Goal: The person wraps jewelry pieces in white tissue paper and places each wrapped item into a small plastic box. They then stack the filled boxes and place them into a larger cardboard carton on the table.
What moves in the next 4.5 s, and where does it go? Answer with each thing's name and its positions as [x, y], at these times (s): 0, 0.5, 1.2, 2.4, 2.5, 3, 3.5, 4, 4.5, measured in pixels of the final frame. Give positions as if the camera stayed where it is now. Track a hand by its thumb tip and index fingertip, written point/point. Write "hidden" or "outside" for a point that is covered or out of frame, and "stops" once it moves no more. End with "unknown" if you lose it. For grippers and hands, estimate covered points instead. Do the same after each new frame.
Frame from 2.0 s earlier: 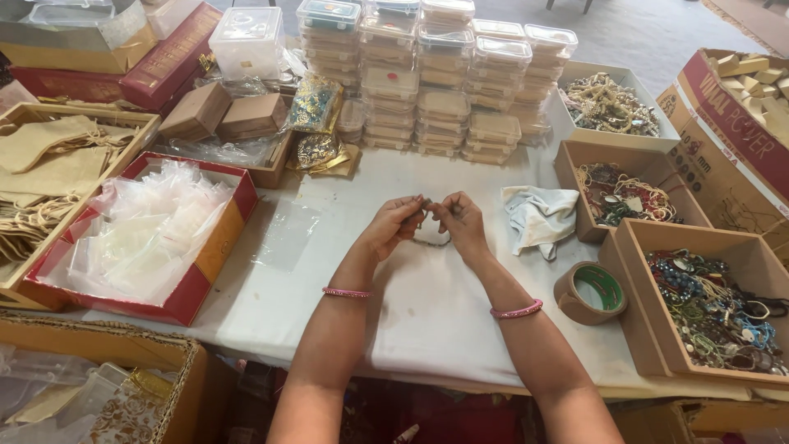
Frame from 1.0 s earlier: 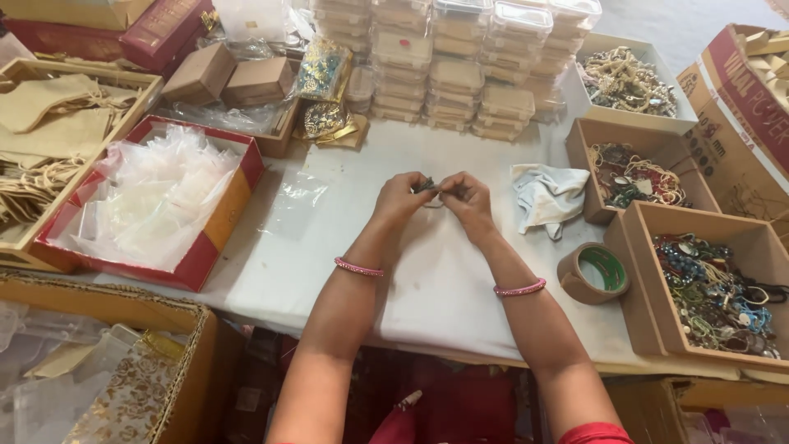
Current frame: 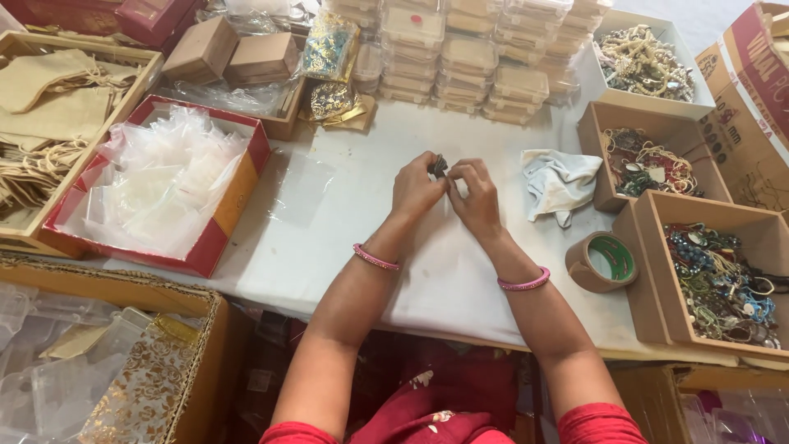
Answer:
dark beaded bracelet: [438, 166] [441, 173] [430, 167] [456, 177] [456, 176] [458, 178] [459, 179] [454, 184] [456, 189]
small clear plastic bag: hidden hidden hidden hidden hidden [128, 119] [139, 44] [430, 154] [446, 176]
left hand: [446, 178]/[440, 167] [444, 183]/[444, 178] [429, 169]/[428, 164] [210, 87]/[210, 76] [157, 96]/[154, 88] [120, 113]/[113, 113] [103, 38]/[96, 35] [419, 153]/[418, 127] [445, 177]/[448, 165]
right hand: [451, 181]/[452, 172] [451, 182]/[448, 168] [445, 177]/[445, 163] [479, 157]/[461, 161] [473, 158]/[461, 161] [468, 163]/[460, 162] [470, 164]/[461, 162] [466, 169]/[455, 165] [456, 173]/[450, 177]

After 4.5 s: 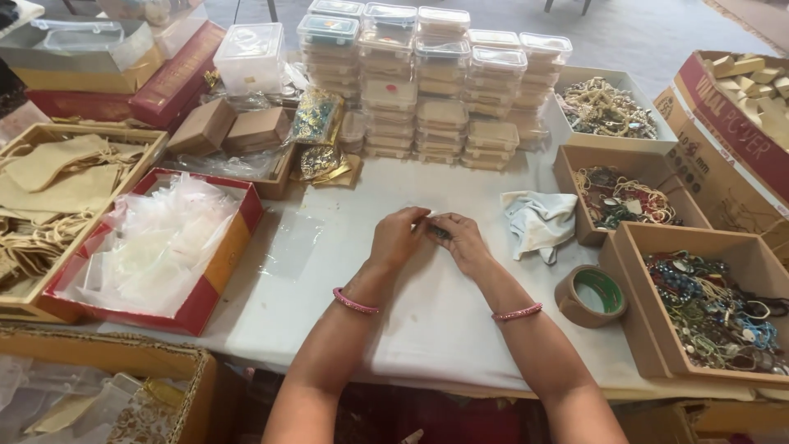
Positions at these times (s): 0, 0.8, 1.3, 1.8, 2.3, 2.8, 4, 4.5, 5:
dark beaded bracelet: [439, 231] [438, 230] [436, 232] [436, 231] [437, 238] [438, 245] [411, 219] [420, 232] [428, 245]
small clear plastic bag: [428, 220] [421, 208] [426, 211] [419, 206] [414, 215] [427, 235] [411, 218] [398, 209] [427, 229]
left hand: [426, 221]/[428, 210] [426, 224]/[427, 210] [423, 224]/[420, 210] [424, 223]/[423, 212] [441, 241]/[436, 213] [434, 270]/[437, 217] [439, 234]/[414, 206] [427, 214]/[397, 196] [429, 221]/[396, 195]
right hand: [438, 217]/[432, 220] [438, 211]/[434, 221] [432, 219]/[430, 224] [434, 220]/[433, 226] [436, 225]/[436, 228] [432, 232]/[431, 233] [458, 202]/[447, 193] [442, 215]/[442, 202] [439, 217]/[442, 206]

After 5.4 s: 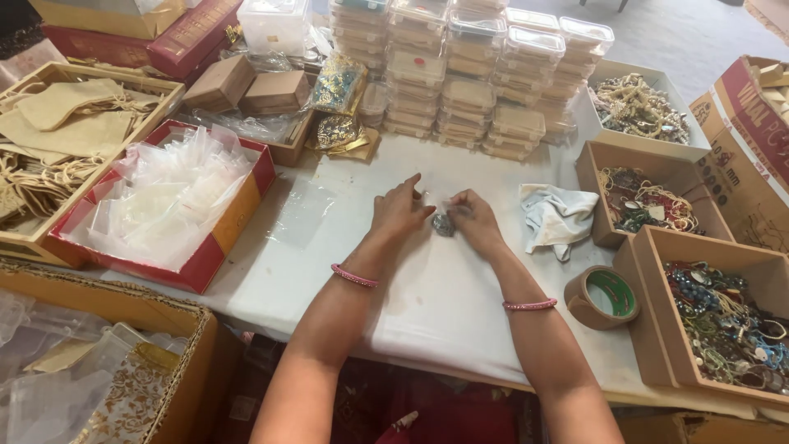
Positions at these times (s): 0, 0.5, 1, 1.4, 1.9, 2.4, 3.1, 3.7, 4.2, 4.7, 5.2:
dark beaded bracelet: [443, 223] [445, 228] [444, 230] [439, 225] [438, 217] [440, 217] [439, 220] [453, 205] [441, 217] hidden hidden
small clear plastic bag: [441, 216] [444, 222] [438, 228] [432, 220] [430, 216] [433, 216] [433, 219] [452, 202] [442, 213] [445, 200] hidden
beige drawstring pouch: hidden hidden hidden hidden hidden hidden outside [385, 178] [402, 178] [407, 178] [433, 192]
left hand: [433, 211]/[417, 176] [427, 215]/[430, 202] [416, 210]/[424, 210] [420, 199]/[425, 197] [261, 191]/[244, 182] [10, 203]/[24, 184] outside [424, 201]/[432, 194] [427, 201]/[441, 184] [435, 207]/[443, 187] [421, 183]/[429, 168]
right hand: [449, 214]/[452, 203] [461, 214]/[454, 208] [441, 242]/[436, 220] [441, 237]/[433, 223] [441, 224]/[434, 212] [444, 225]/[436, 212] [443, 225]/[435, 214] [456, 202]/[462, 183] [447, 208]/[446, 192] [450, 197]/[451, 190] [445, 197]/[443, 183]

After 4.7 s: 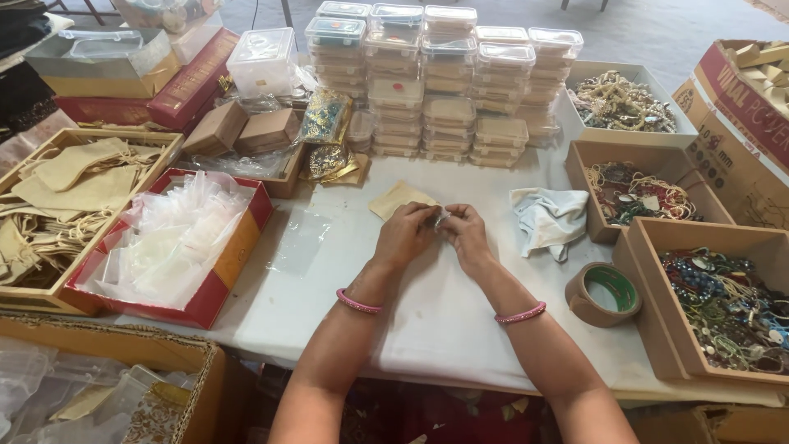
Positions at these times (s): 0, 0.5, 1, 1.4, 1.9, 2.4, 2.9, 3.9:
beige drawstring pouch: [401, 203] [427, 214] [459, 207] [465, 214] [432, 213] [435, 219] [437, 222] [431, 225]
white wiping cloth: [549, 220] [549, 220] [549, 220] [549, 220] [549, 220] [500, 192] [487, 208] [509, 222]
left hand: [431, 229]/[436, 208] [414, 206]/[421, 192] [412, 200]/[413, 185] [413, 201]/[416, 190] [401, 195]/[397, 197] [409, 215]/[399, 200] [410, 224]/[407, 192] [394, 213]/[394, 199]
right hand: [445, 216]/[445, 210] [438, 218]/[434, 205] [475, 191]/[480, 185] [476, 197]/[483, 186] [461, 201]/[470, 182] [492, 205]/[485, 189] [481, 218]/[469, 198] [471, 219]/[472, 222]

